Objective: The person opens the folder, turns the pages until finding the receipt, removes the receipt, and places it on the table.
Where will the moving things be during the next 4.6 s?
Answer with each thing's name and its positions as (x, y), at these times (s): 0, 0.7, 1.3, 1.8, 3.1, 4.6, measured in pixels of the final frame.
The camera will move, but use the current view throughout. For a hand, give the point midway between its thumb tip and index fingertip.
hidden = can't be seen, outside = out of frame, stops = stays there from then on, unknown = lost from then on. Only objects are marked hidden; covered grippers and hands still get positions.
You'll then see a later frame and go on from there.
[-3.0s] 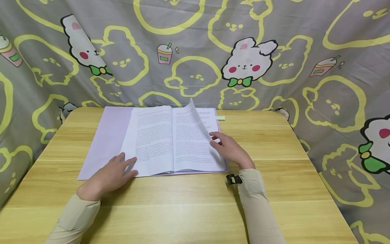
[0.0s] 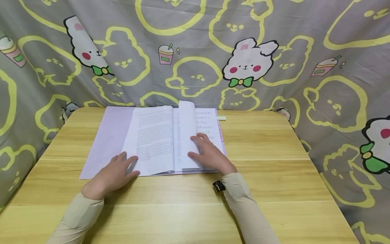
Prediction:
small-print page with blank back: (187, 136) (184, 136) (177, 137) (170, 138) (159, 142) (149, 141)
right hand: (189, 147) (186, 149) (181, 146) (176, 147) (169, 152) (164, 163)

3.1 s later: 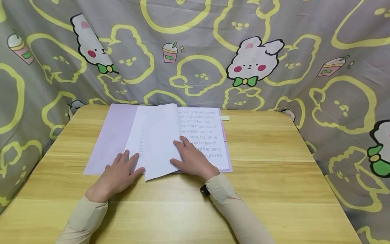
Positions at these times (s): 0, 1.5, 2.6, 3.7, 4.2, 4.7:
small-print page with blank back: (161, 140) (152, 139) stops
right hand: (172, 151) (166, 161) (197, 143) (216, 138) stops

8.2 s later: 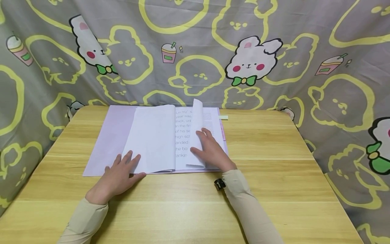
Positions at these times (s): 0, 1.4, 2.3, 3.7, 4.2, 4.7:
large-print English page: (194, 136) (182, 136) (171, 137) (158, 138) (156, 137) (153, 138)
right hand: (194, 140) (185, 147) (179, 151) (173, 154) (170, 158) (169, 161)

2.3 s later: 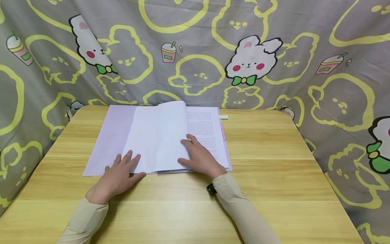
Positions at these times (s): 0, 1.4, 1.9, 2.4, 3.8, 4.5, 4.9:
large-print English page: (171, 136) (158, 137) (156, 136) (153, 138) stops
small-print page with a few lines on its back: (204, 134) (204, 134) (204, 134) (204, 134) (204, 134) (204, 134) (196, 138)
right hand: (179, 151) (173, 154) (170, 158) (169, 161) (206, 140) (213, 137) (213, 135)

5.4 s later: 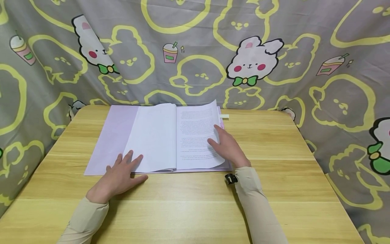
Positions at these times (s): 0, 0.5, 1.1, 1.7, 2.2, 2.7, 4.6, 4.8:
small-print page with a few lines on its back: (199, 137) (197, 136) (196, 136) (193, 134) (192, 133) (190, 134) (175, 137) (173, 137)
right hand: (213, 132) (211, 129) (202, 132) (195, 134) (192, 136) (190, 140) (180, 150) (180, 150)

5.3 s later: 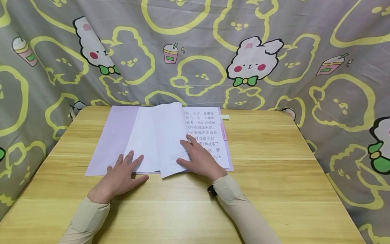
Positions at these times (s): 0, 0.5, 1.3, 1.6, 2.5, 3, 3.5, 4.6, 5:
small-print page with a few lines on its back: (169, 139) (165, 139) (161, 140) (160, 140) (156, 139) stops
right hand: (178, 151) (176, 152) (172, 154) (171, 156) (167, 161) (166, 165) (174, 157) (217, 135) (220, 135)

